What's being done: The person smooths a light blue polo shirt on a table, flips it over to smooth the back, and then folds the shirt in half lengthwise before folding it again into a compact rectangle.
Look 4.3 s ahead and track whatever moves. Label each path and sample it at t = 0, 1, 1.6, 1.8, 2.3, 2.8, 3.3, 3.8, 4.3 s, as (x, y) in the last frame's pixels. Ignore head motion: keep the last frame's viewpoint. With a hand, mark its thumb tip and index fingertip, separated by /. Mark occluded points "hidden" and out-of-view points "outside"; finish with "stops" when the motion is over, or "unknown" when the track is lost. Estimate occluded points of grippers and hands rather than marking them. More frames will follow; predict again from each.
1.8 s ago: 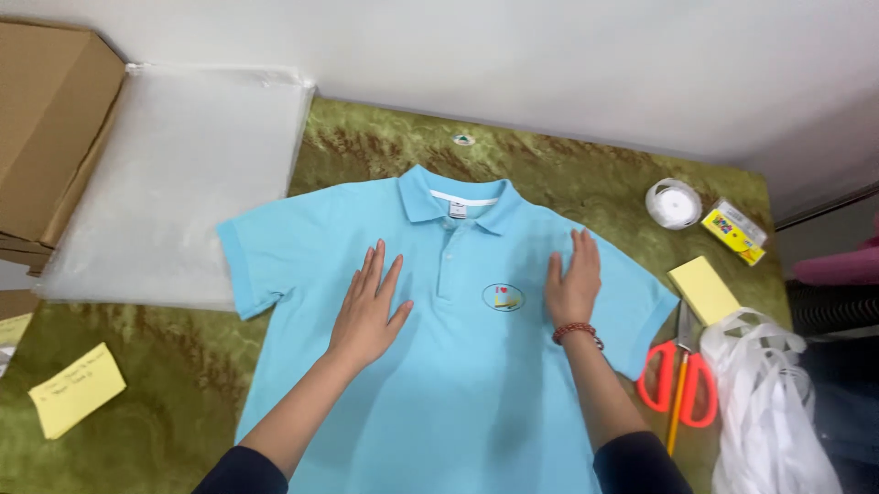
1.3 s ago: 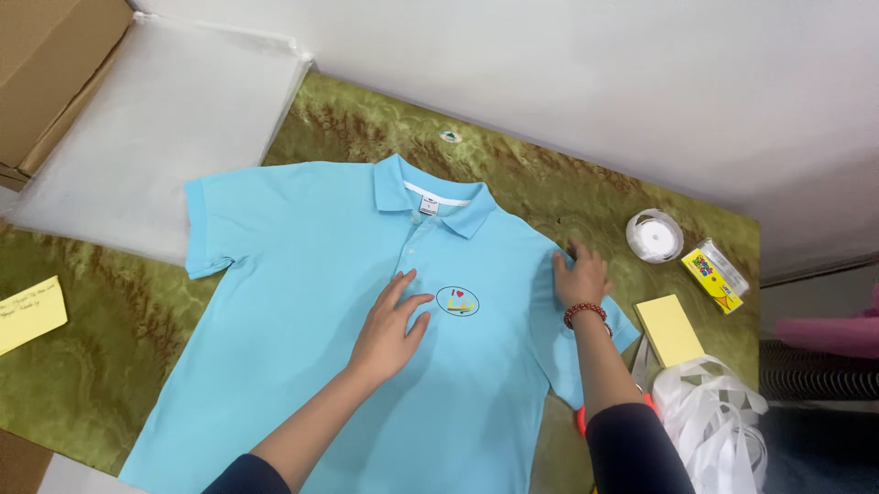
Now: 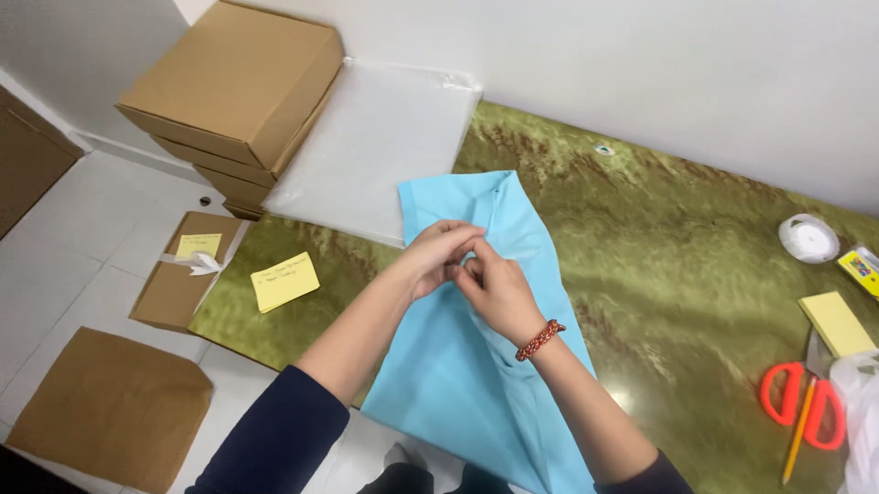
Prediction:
light blue polo shirt: (481, 336) (481, 320) (461, 334) (417, 393) outside outside outside (577, 450) (557, 347)
left hand: (484, 234)/(476, 231) (416, 333)/(406, 335) (356, 378)/(357, 376) (250, 471)/(255, 475) outside outside (277, 480)/(288, 463) (406, 231)/(410, 227) (462, 167)/(461, 165)
right hand: (458, 273)/(460, 264) (510, 192)/(500, 184) (541, 170)/(541, 178) (505, 212)/(513, 227) (369, 477)/(397, 475) outside outside outside (764, 257)/(759, 240)

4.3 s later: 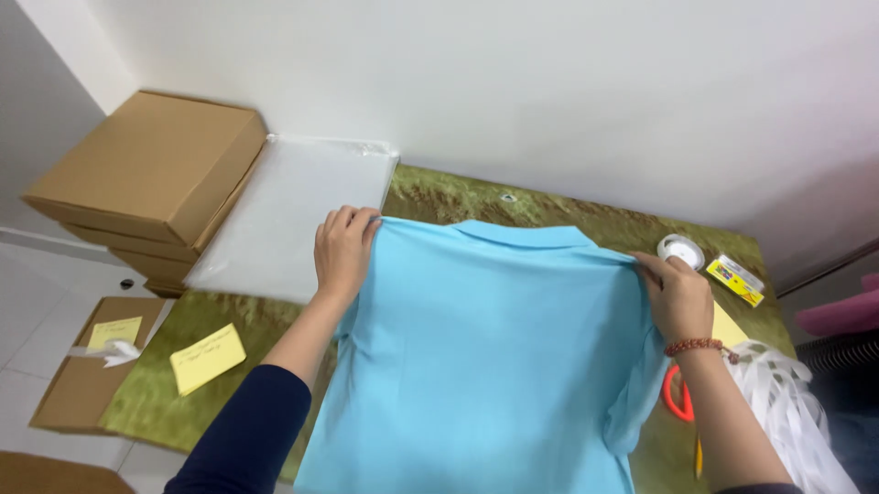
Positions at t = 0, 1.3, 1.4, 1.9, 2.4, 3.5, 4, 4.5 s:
light blue polo shirt: (488, 377) (494, 296) (494, 295) (499, 304) (488, 335) stops
left hand: (377, 222)/(376, 221) (413, 202)/(404, 209) (413, 206)/(402, 211) (352, 223)/(348, 222) (423, 273)/(424, 250) (561, 380)/(549, 340) (568, 373)/(554, 331) (497, 210)/(492, 204)
right hand: (641, 271)/(635, 258) (449, 236)/(449, 218) (434, 241)/(441, 226) (431, 244)/(440, 226) (466, 239)/(472, 219) (679, 310)/(701, 299) (611, 321)/(622, 322) (556, 203)/(554, 201)

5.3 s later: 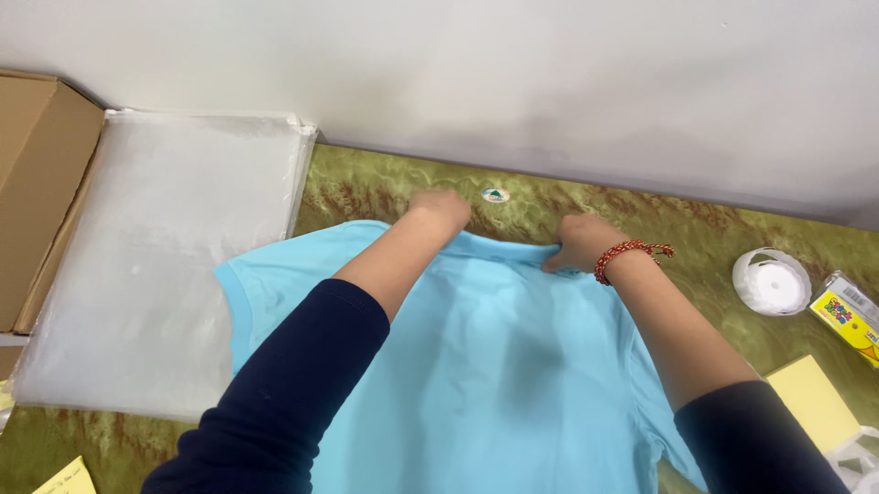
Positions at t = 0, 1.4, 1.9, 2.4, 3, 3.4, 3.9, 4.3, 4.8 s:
light blue polo shirt: (488, 419) (466, 408) stops
left hand: (445, 238)/(447, 224) (477, 306)/(469, 266) (482, 278)/(477, 241) (425, 263)/(416, 223) (441, 260)/(436, 222) (402, 312)/(385, 271) (422, 349)/(406, 306) (379, 422)/(360, 375) (329, 396)/(306, 360)
right hand: (544, 266)/(575, 264) (485, 305)/(502, 274) (497, 274)/(505, 251) (551, 282)/(573, 255) (568, 279)/(599, 255) (545, 332)/(576, 301) (539, 344)/(563, 309) (576, 406)/(603, 369) (523, 451)/(549, 410)

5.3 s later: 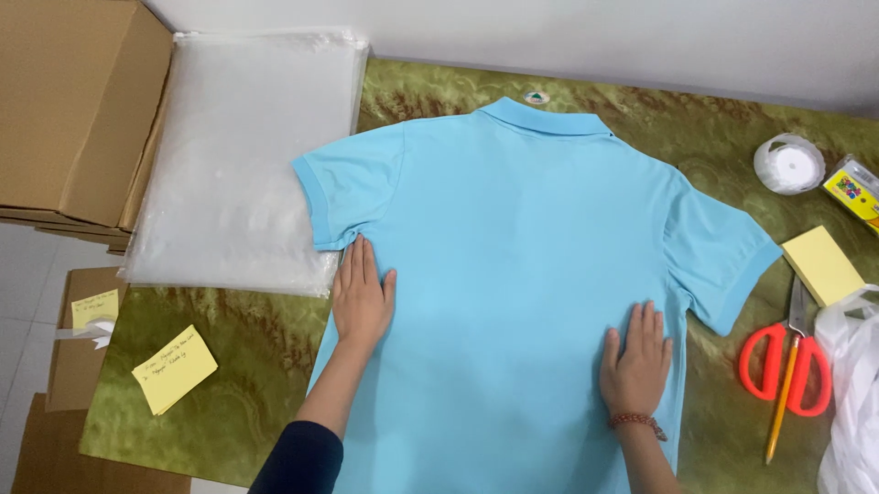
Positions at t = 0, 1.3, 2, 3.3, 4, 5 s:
left hand: (392, 271)/(365, 240) (367, 240)/(358, 239) (368, 246)/(347, 235) (469, 309)/(452, 268) (494, 196)/(480, 163) (504, 186)/(495, 149)
right hand: (613, 333)/(638, 305) (625, 331)/(651, 306) (634, 326)/(660, 296) (598, 275)/(614, 248) (616, 210)/(637, 185) (576, 171)/(589, 143)

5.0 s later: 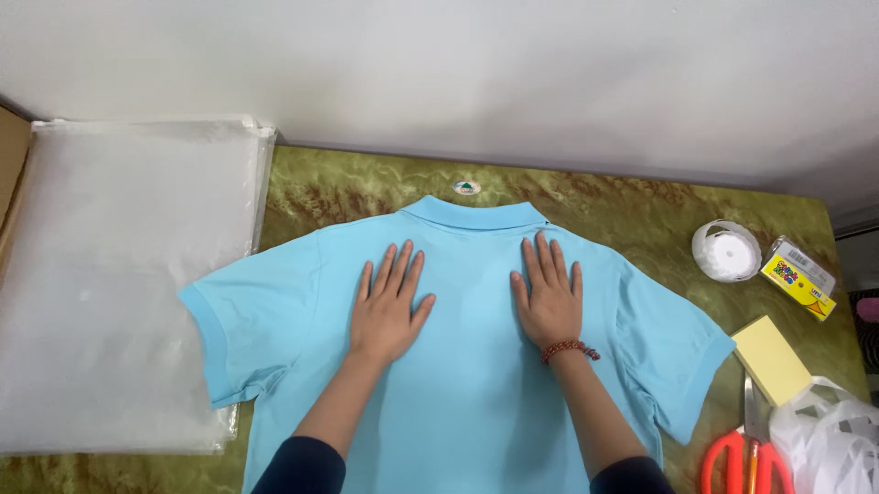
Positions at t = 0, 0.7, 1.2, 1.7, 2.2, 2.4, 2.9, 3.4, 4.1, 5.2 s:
left hand: (434, 299)/(422, 255) (462, 437)/(461, 392) outside/(385, 460) outside outside outside outside outside outside outside
right hand: (513, 274)/(525, 241) (491, 400)/(501, 355) (526, 490)/(548, 444) outside outside outside outside outside outside outside

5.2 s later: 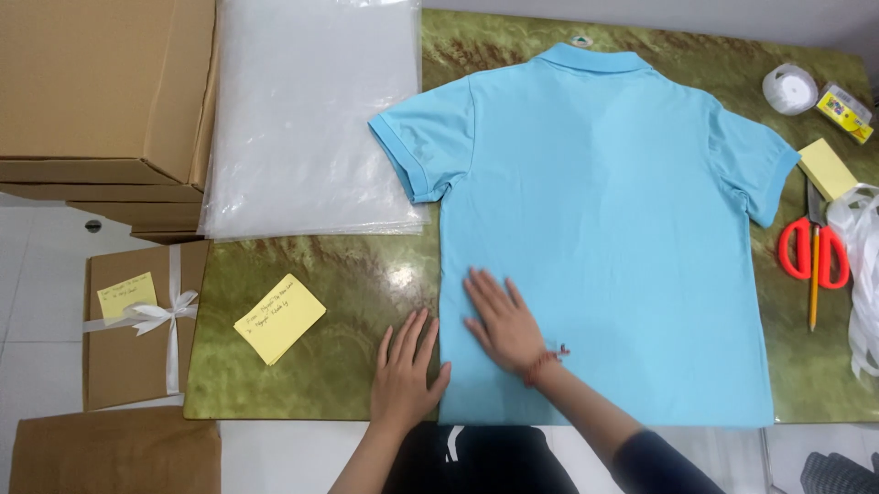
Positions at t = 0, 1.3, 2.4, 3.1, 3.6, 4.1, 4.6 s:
left hand: (449, 361)/(436, 319) (442, 366)/(443, 324) (430, 354)/(428, 321) (443, 363)/(436, 326) (439, 365)/(431, 324) (436, 365)/(441, 326) (448, 320)/(425, 279)
right hand: (463, 321)/(462, 280) (448, 211)/(459, 180) (444, 400)/(436, 361) (471, 364)/(477, 325) (470, 343)/(481, 305) (443, 281)/(446, 246) (474, 241)/(487, 210)

